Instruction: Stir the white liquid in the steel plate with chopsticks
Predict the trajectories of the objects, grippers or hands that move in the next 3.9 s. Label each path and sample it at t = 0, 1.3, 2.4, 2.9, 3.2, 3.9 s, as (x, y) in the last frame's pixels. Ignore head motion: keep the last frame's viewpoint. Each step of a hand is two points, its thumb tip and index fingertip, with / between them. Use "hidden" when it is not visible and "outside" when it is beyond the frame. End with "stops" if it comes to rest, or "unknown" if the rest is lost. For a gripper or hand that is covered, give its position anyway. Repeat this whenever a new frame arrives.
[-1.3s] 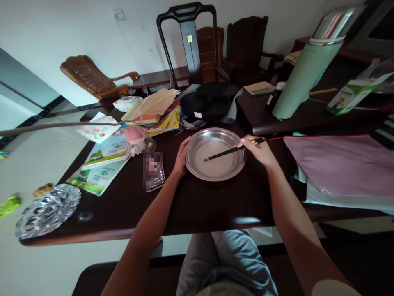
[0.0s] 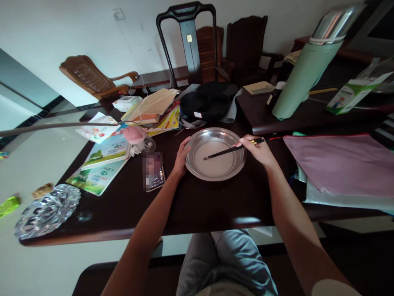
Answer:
black chopsticks with gold bands: (235, 149) (236, 147) (249, 145) (245, 148) (245, 143) (236, 149)
right hand: (240, 139)/(239, 147) (240, 139)/(239, 146) (257, 128)/(251, 142) (253, 130)/(249, 144) (250, 132)/(246, 142) (241, 138)/(240, 148)

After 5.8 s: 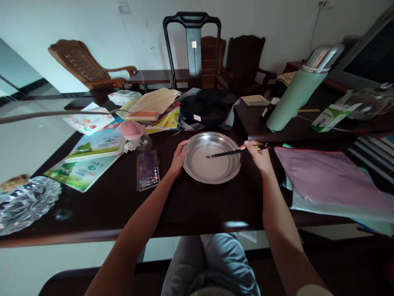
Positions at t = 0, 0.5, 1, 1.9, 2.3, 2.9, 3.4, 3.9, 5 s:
black chopsticks with gold bands: (238, 151) (244, 151) (246, 153) (247, 152) (246, 149) (238, 154) (237, 151) (241, 151) (240, 155)
right hand: (245, 141)/(243, 151) (251, 138)/(248, 150) (256, 136)/(251, 149) (256, 136)/(250, 148) (253, 137)/(248, 149) (244, 142)/(242, 152) (241, 145)/(239, 153) (247, 140)/(243, 151) (246, 141)/(244, 153)

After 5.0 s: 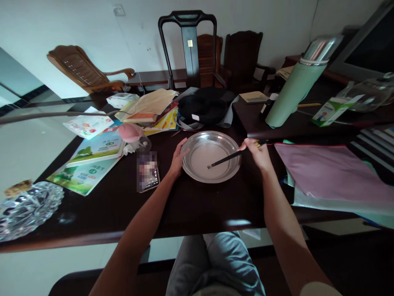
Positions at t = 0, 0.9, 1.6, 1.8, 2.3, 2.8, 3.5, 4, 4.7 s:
right hand: (244, 138)/(243, 151) (246, 138)/(243, 150) (249, 136)/(245, 146) (243, 140)/(241, 151) (239, 143)/(237, 151) (242, 140)/(240, 149) (243, 140)/(242, 151) (239, 142)/(239, 152) (254, 134)/(249, 147)

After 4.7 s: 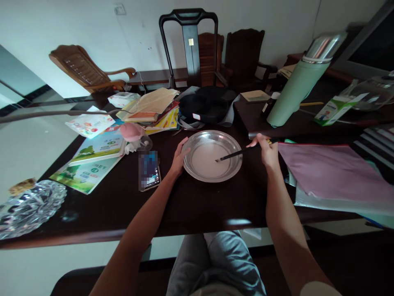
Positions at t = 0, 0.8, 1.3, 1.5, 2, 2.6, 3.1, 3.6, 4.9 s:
black chopsticks with gold bands: (246, 150) (239, 147) (243, 146) (243, 152) (241, 152) (235, 150) (235, 150) (235, 152) (248, 149)
right hand: (255, 133)/(250, 146) (244, 139)/(240, 147) (248, 136)/(244, 145) (250, 135)/(247, 148) (248, 137)/(246, 149) (239, 142)/(238, 150) (240, 142)/(239, 150) (240, 142)/(239, 151) (258, 132)/(253, 145)

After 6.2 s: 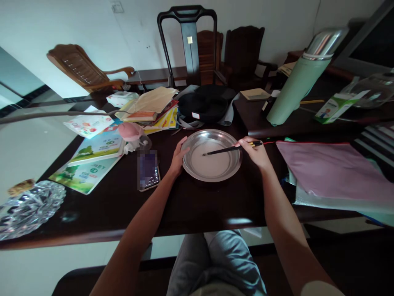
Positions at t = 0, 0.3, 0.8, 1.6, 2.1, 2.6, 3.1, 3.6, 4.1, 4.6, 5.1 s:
black chopsticks with gold bands: (235, 148) (243, 150) (242, 151) (246, 146) (246, 148) (244, 149) (244, 150) (241, 151) (240, 151) (236, 152) (234, 150)
right hand: (239, 140)/(237, 148) (252, 133)/(248, 146) (250, 134)/(247, 147) (255, 131)/(249, 144) (255, 131)/(250, 144) (253, 132)/(249, 145) (253, 132)/(249, 146) (250, 134)/(247, 147) (246, 136)/(244, 148) (242, 138)/(241, 149) (239, 140)/(238, 149)

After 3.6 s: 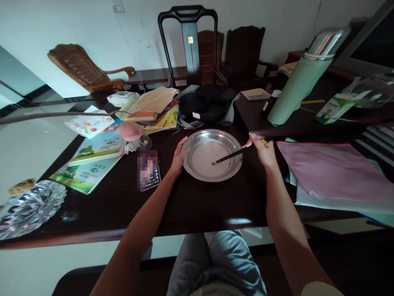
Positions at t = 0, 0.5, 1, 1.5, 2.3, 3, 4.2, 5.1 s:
black chopsticks with gold bands: (242, 151) (240, 151) (237, 152) (235, 150) (245, 150) (233, 149) (243, 150) (245, 150)
right hand: (250, 134)/(247, 147) (247, 136)/(245, 148) (243, 138)/(241, 149) (240, 140)/(239, 149) (253, 133)/(249, 146) (238, 142)/(236, 148) (251, 133)/(247, 146) (254, 132)/(249, 146)

